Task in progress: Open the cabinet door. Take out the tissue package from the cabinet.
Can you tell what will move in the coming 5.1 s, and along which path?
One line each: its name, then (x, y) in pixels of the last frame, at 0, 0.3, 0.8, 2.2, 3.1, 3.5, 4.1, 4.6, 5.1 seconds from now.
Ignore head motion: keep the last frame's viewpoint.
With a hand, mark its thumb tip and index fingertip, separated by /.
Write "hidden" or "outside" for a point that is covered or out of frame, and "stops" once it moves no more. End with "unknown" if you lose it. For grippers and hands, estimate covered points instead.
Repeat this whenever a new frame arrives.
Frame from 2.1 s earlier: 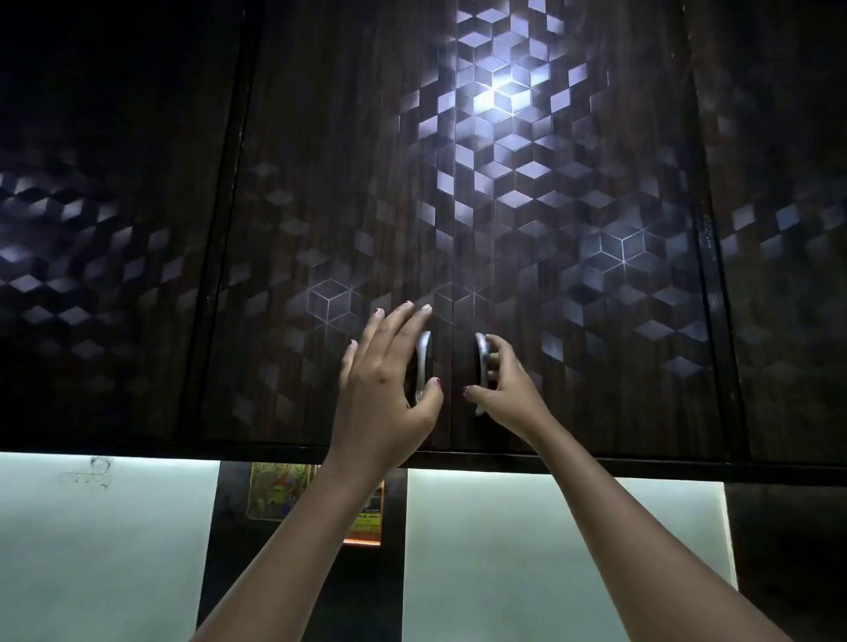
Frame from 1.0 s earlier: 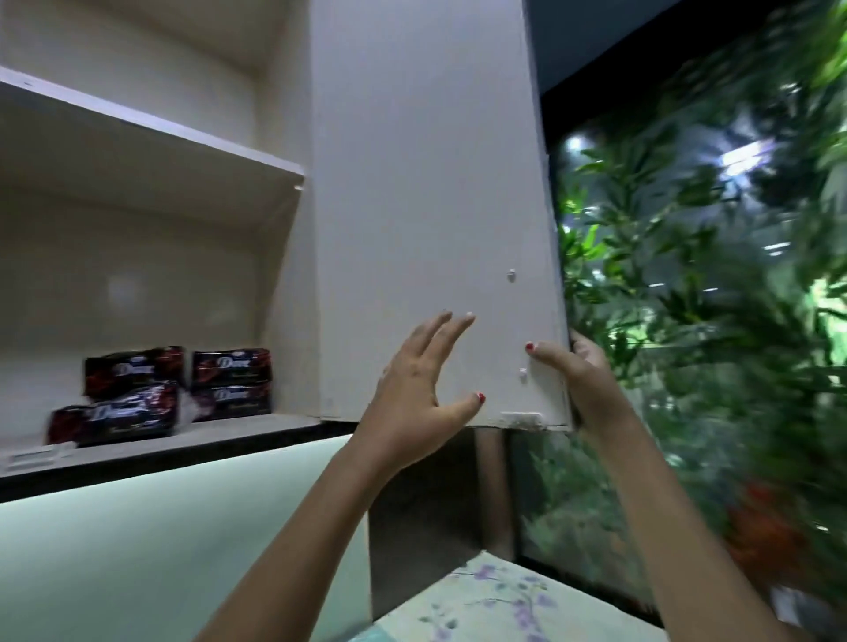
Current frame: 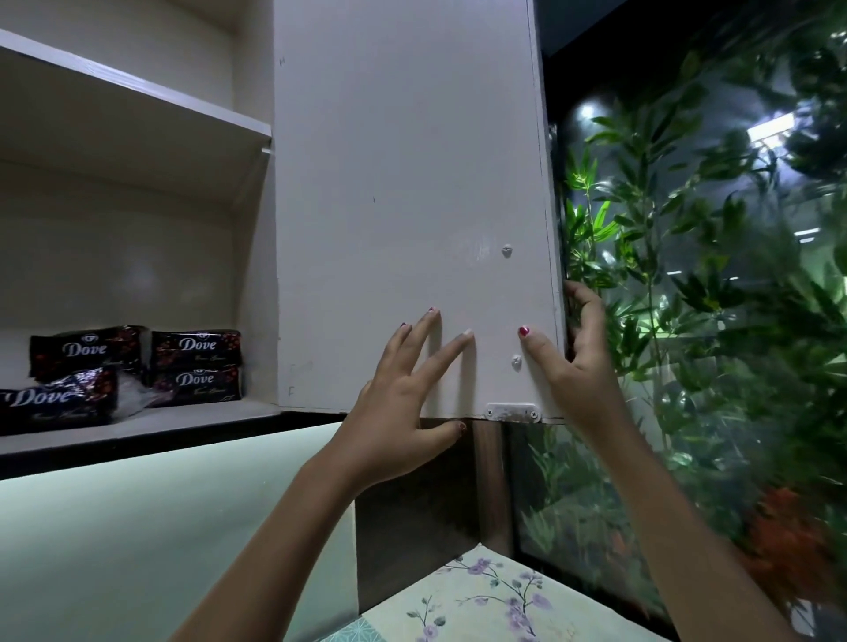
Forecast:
left hand: (462, 424)/(477, 331) (374, 364)/(384, 291) outside outside unknown
right hand: (520, 332)/(548, 284) (496, 322)/(525, 267) outside outside unknown

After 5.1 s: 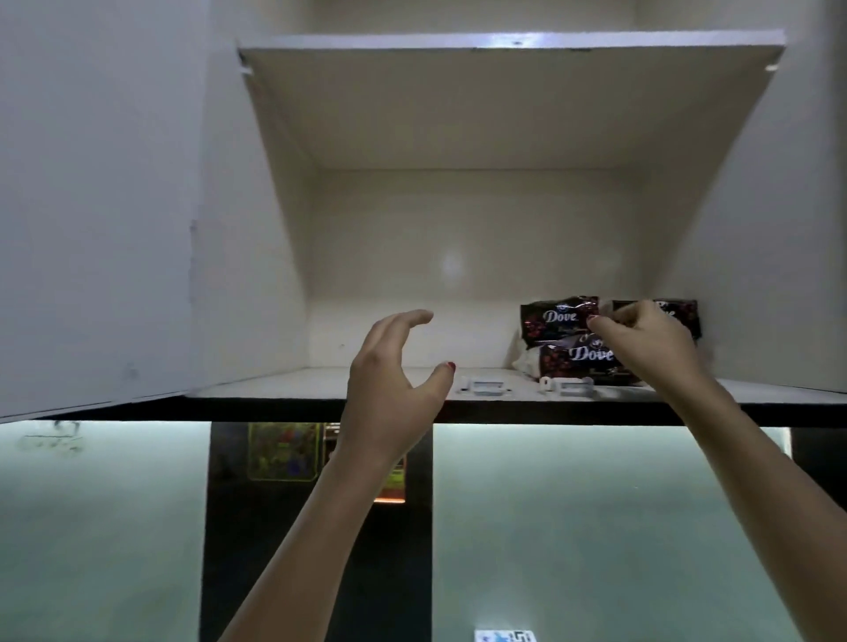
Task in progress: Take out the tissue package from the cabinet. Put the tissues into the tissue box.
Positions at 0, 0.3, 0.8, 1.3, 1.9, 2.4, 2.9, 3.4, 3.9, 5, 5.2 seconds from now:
Dove plastic tissue wrapper: (582, 359) (582, 361) (667, 354) outside outside outside outside outside stops
stack of white tissues: hidden hidden (705, 351) outside outside outside outside outside outside stops
white tissue box with stickers and oval slot: (504, 637) (504, 637) (504, 637) (504, 637) (504, 637) (504, 637) (504, 637) (504, 637) outside outside outside
left hand: (450, 355)/(436, 302) (498, 347)/(485, 312) (642, 438)/(581, 414) outside outside outside outside outside outside outside outside
right hand: (593, 313)/(608, 324) (600, 336)/(619, 352) (678, 373)/(707, 354) outside outside outside outside outside outside outside outside

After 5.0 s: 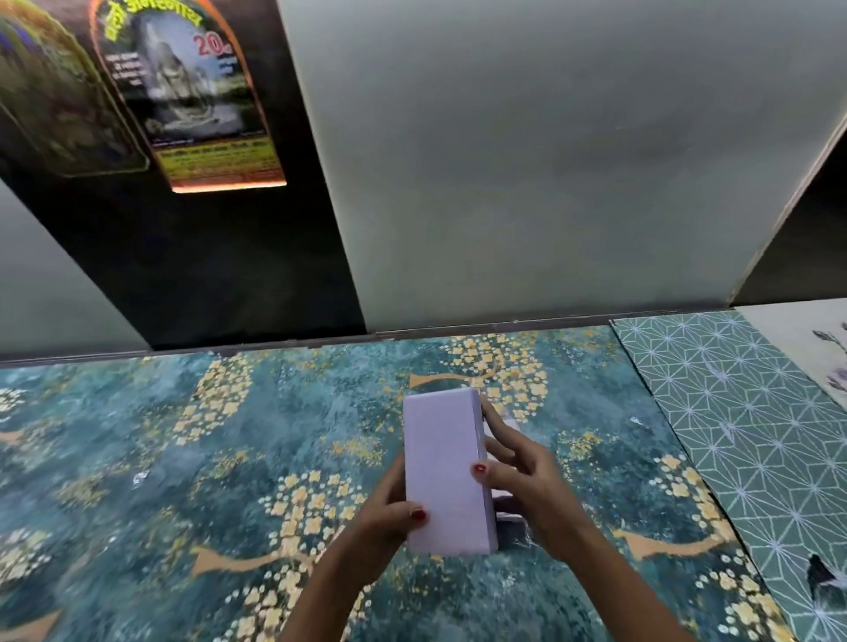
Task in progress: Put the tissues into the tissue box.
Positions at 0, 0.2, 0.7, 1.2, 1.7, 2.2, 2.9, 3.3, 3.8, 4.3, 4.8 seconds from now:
stack of white tissues: (503, 500) (503, 500) (503, 500) (503, 500) (480, 468) (487, 470) (326, 466) (321, 467) (332, 474) (324, 482) (335, 482)
white tissue box with stickers and oval slot: (445, 471) (449, 482) (360, 444) (339, 480) (330, 494) stops
gray square tissue box base: (486, 470) (491, 480) (554, 459) (591, 483) stops
left hand: (433, 544)/(449, 458) (430, 535)/(451, 464) (318, 463)/(364, 443) (293, 504)/(296, 494) (470, 461)/(445, 460) (471, 454)/(453, 443) (314, 468)/(303, 474) (310, 473)/(262, 435) (330, 479)/(327, 456) (325, 515)/(320, 477) (325, 510)/(323, 476)
right hand: (475, 483)/(473, 395) (484, 510)/(467, 405) (587, 450)/(565, 440) (620, 460)/(622, 473) (503, 489)/(516, 444) (505, 483)/(523, 439) (365, 447)/(370, 428) (363, 456)/(372, 445) (370, 464)/(363, 440) (341, 496)/(346, 443) (357, 486)/(353, 454)

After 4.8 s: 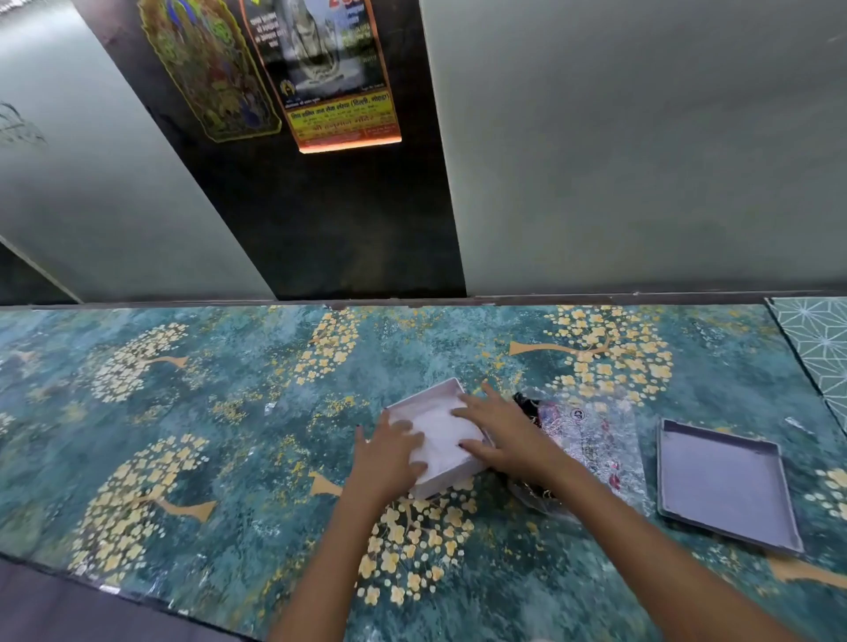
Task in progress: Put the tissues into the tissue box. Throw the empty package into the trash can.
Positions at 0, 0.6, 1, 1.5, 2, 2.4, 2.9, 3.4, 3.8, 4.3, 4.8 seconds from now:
stack of white tissues: (439, 437) (432, 440) (437, 505) hidden hidden hidden hidden hidden hidden hidden hidden
white tissue box with stickers and oval slot: (438, 441) (446, 438) (469, 502) (473, 497) (473, 493) (471, 487) (491, 374) (554, 405) (540, 362) (547, 297) (544, 298)
gray square tissue box base: (727, 484) (728, 460) (496, 446) (469, 470) (470, 470) (470, 469) (486, 424) hidden hidden hidden hidden
left hand: (423, 460)/(421, 428) (395, 450)/(415, 445) (416, 475)/(426, 465) (437, 465)/(429, 440) (433, 470)/(425, 447) (432, 476)/(422, 454) (444, 441)/(433, 396) (480, 387)/(504, 399) (525, 357)/(521, 356) (541, 306)/(538, 309) (539, 349)/(522, 333)
right hand: (456, 443)/(451, 412) (728, 515)/(728, 499) (554, 431)/(540, 447) (513, 461)/(510, 446) (513, 461)/(518, 441) (513, 465)/(529, 486) (566, 367)/(544, 387) (572, 427)/(580, 361) (554, 376)/(576, 338) (555, 300)/(569, 293) (569, 315)/(575, 299)

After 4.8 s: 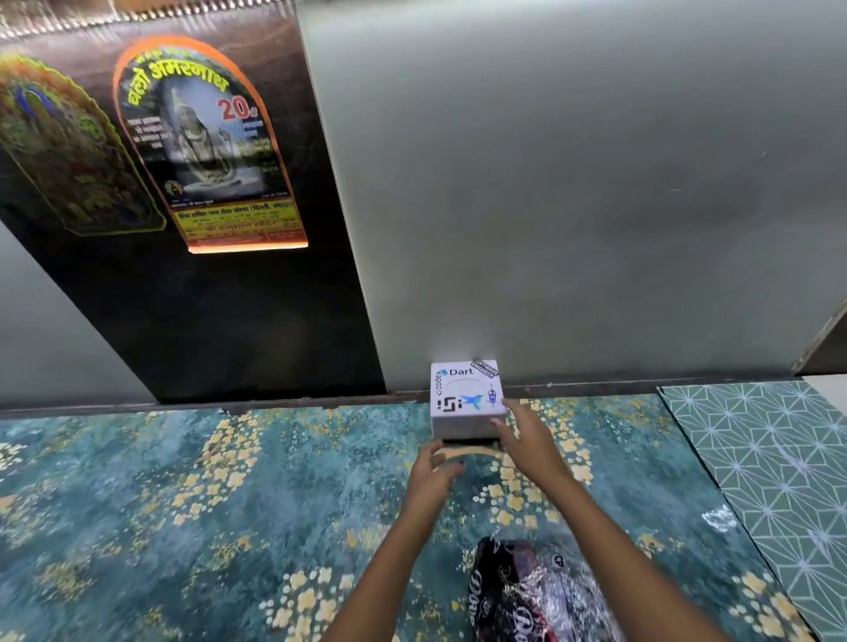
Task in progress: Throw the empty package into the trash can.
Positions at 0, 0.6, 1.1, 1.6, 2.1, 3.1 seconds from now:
Dove plastic tissue wrapper: (536, 592) outside outside hidden hidden outside
left hand: (465, 465)/(447, 443) outside outside unknown
right hand: (492, 422)/(497, 401) outside/(586, 631) outside unknown

